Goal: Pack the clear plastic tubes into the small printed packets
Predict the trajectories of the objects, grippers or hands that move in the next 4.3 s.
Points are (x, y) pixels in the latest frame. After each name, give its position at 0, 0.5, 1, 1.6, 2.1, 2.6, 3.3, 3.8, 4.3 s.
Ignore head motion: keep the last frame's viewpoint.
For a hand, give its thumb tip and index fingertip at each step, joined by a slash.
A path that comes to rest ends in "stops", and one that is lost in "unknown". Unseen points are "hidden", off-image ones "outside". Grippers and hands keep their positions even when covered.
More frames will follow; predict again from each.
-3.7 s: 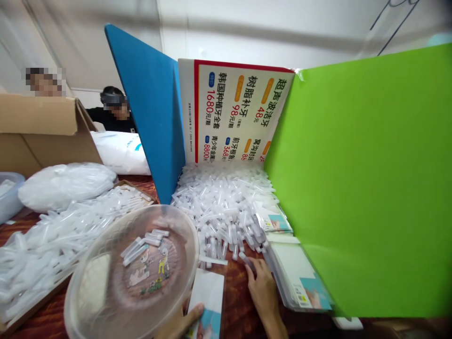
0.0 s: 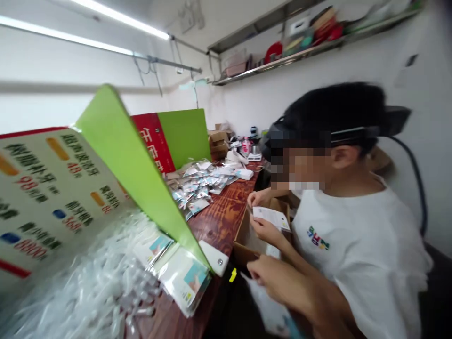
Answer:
white and teal printed packet: (184, 275) (184, 275) (186, 275) outside outside outside outside outside outside
clear plastic tube: hidden hidden hidden (132, 324) outside hidden hidden hidden hidden
clear plastic tube: hidden hidden hidden (123, 337) (123, 337) (123, 337) outside hidden hidden

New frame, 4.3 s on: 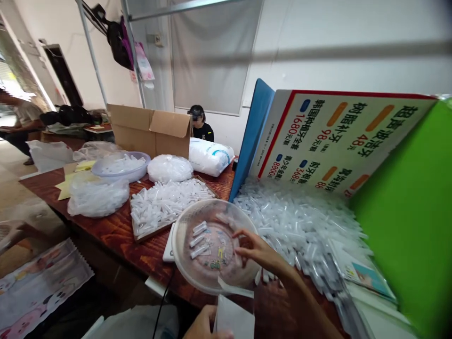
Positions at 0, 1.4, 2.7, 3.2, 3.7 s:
white and teal printed packet: (374, 318) (374, 318) hidden hidden (265, 319)
clear plastic tube: (199, 227) (199, 227) (199, 227) (199, 228) (284, 314)

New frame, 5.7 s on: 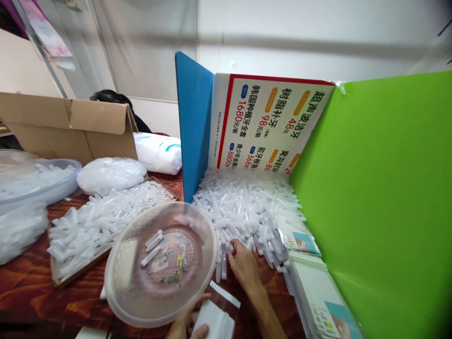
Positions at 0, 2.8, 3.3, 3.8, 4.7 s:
white and teal printed packet: (214, 318) outside hidden hidden hidden
clear plastic tube: hidden (262, 272) (262, 272) (262, 272) (281, 331)
right hand: (233, 251)/(229, 243) outside unknown

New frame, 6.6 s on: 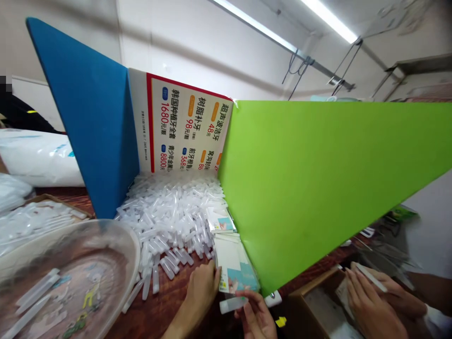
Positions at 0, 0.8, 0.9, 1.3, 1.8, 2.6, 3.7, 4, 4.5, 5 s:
white and teal printed packet: (236, 266) (236, 266) (236, 266) (236, 266) (238, 267) (191, 308) outside outside outside outside
clear plastic tube: (233, 304) (229, 314) (231, 316) (243, 315) (250, 308) (223, 305) hidden hidden hidden hidden
clear plastic tube: hidden hidden hidden hidden hidden hidden (166, 269) (169, 282) hidden hidden
clear plastic tube: (25, 318) (25, 318) (25, 318) (25, 318) (25, 318) (25, 318) (25, 318) (25, 318) (25, 318) (29, 309)
left hand: (219, 265)/(219, 275) (225, 310)/(228, 310) (227, 310)/(229, 311) (230, 289)/(227, 302) (229, 278)/(229, 283) (178, 294)/(173, 313) outside outside outside outside
right hand: (247, 301)/(245, 293) (251, 310)/(246, 333) (255, 319)/outside (252, 312)/(248, 307) (258, 307)/(256, 300) (226, 302)/(224, 300) (171, 272)/(168, 268) (175, 283)/(172, 279) unknown

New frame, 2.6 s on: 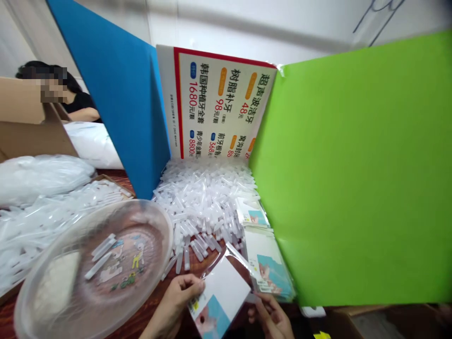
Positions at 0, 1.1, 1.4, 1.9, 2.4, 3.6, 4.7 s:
white and teal printed packet: (219, 297) (161, 316) (156, 320) outside outside (205, 329) (184, 332)
clear plastic tube: hidden (195, 251) (198, 263) hidden hidden hidden hidden
left hand: (207, 281)/(202, 295) (149, 329)/(164, 317) (145, 335)/(166, 312) outside outside/(97, 337) (198, 338)/(196, 328) outside/(189, 319)
right hand: (256, 300)/(253, 295) (199, 255)/(196, 250) (203, 266)/(200, 261) unknown

